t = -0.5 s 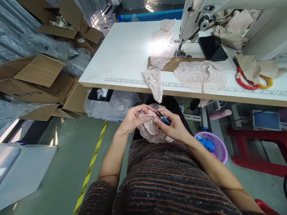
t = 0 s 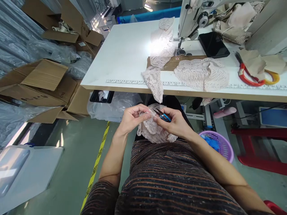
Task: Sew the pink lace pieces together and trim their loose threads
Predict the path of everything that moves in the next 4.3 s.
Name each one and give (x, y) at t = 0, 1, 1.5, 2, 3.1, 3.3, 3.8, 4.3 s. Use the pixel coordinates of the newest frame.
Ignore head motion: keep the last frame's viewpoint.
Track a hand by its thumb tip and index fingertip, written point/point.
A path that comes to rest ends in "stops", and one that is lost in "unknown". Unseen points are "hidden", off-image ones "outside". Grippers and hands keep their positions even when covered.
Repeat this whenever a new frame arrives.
blue thread snips: (163, 116) (170, 121) (177, 103) (166, 123) hidden hidden (161, 110) (157, 111)
pink lace piece: (152, 127) (155, 126) (159, 127) (154, 124) (156, 124) stops
chain of joined pink lace pieces: (159, 58) (159, 58) (161, 57) (157, 63) stops
left hand: (152, 116)/(148, 115) (155, 115)/(150, 110) (161, 108)/(157, 114) (148, 116)/(151, 114) (153, 121)/(152, 122) (153, 121)/(152, 123) (154, 113)/(153, 116) (155, 113)/(152, 117)
right hand: (151, 121)/(158, 121) (162, 123)/(164, 127) (167, 102)/(166, 104) (153, 128)/(158, 130) (158, 116)/(161, 125) (154, 117)/(157, 126) (164, 107)/(161, 119) (158, 109)/(156, 118)

